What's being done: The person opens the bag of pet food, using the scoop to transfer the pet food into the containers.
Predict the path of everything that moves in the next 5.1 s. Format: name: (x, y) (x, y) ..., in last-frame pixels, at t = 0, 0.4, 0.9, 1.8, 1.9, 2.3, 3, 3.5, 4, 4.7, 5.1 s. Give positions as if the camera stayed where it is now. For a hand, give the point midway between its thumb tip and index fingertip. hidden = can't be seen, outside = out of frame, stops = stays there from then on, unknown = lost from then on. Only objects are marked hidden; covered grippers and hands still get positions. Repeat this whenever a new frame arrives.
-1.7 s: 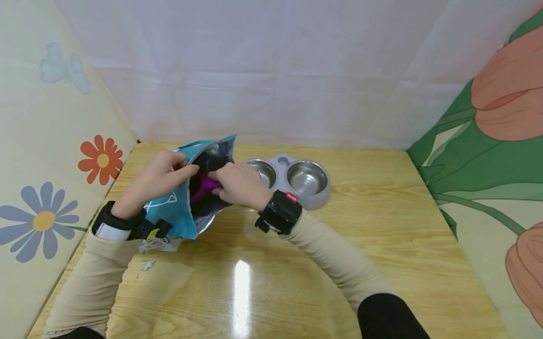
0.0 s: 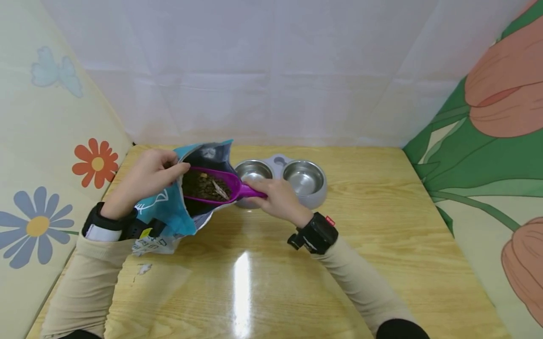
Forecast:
purple plastic scoop: (223, 187) (229, 186) (240, 183) (274, 185) (280, 185) (294, 183) (280, 177) (273, 173) (271, 170) (266, 164) (265, 161)
right hand: (255, 191) (264, 191) (275, 187) (309, 193) (315, 193) (327, 190) (311, 181) (302, 173) (295, 160) (282, 157) (283, 153)

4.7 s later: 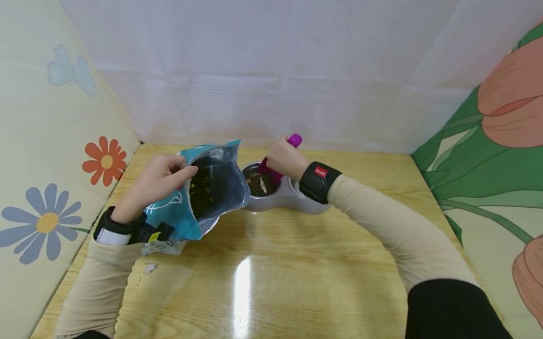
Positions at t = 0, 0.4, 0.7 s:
right hand: (289, 160) (291, 157) (299, 154)

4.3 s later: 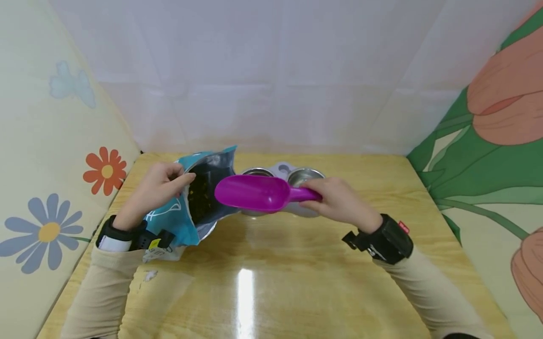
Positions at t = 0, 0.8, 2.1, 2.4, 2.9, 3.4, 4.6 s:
purple plastic scoop: (270, 194) (230, 192) (216, 205) (216, 207) (214, 208) (201, 207) (197, 200)
right hand: (311, 200) (275, 192) (234, 192) (237, 195) (235, 197) (217, 199) (215, 201)

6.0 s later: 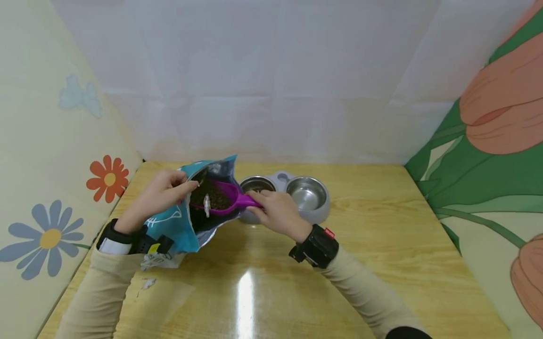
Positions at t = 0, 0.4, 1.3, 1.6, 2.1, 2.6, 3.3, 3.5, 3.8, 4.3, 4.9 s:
purple plastic scoop: (223, 199) (224, 199) (232, 199) (238, 196) (256, 193) (290, 187) (325, 193) (325, 194) (323, 193) (322, 193) (330, 188)
right hand: (257, 203) (258, 202) (270, 201) (277, 199) (296, 197) (330, 196) (359, 200) (359, 202) (358, 200) (353, 193) (361, 181)

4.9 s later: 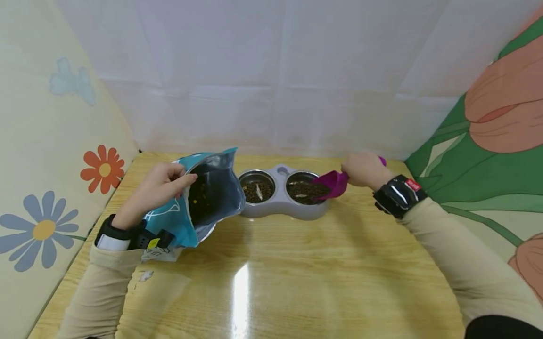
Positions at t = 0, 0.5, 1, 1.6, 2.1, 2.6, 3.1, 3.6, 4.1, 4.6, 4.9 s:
purple plastic scoop: (332, 184) (332, 174) (334, 173) (340, 174) (341, 180) (349, 180) (354, 192) (352, 200) stops
right hand: (363, 177) (362, 168) (366, 167) (371, 173) (374, 184) (376, 199) (374, 216) (369, 223) (368, 227) (362, 225) (363, 217)

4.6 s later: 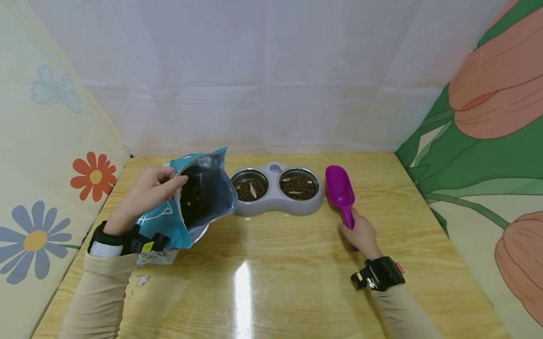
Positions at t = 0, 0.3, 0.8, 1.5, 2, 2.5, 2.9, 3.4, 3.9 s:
left hand: (190, 186) (190, 186) (190, 186) (190, 186) (191, 186) (191, 185) (191, 182) (187, 172) (176, 164)
right hand: (356, 218) (356, 210) (325, 203) (264, 200) (247, 209) (248, 206) (252, 199) (255, 183) (244, 168)

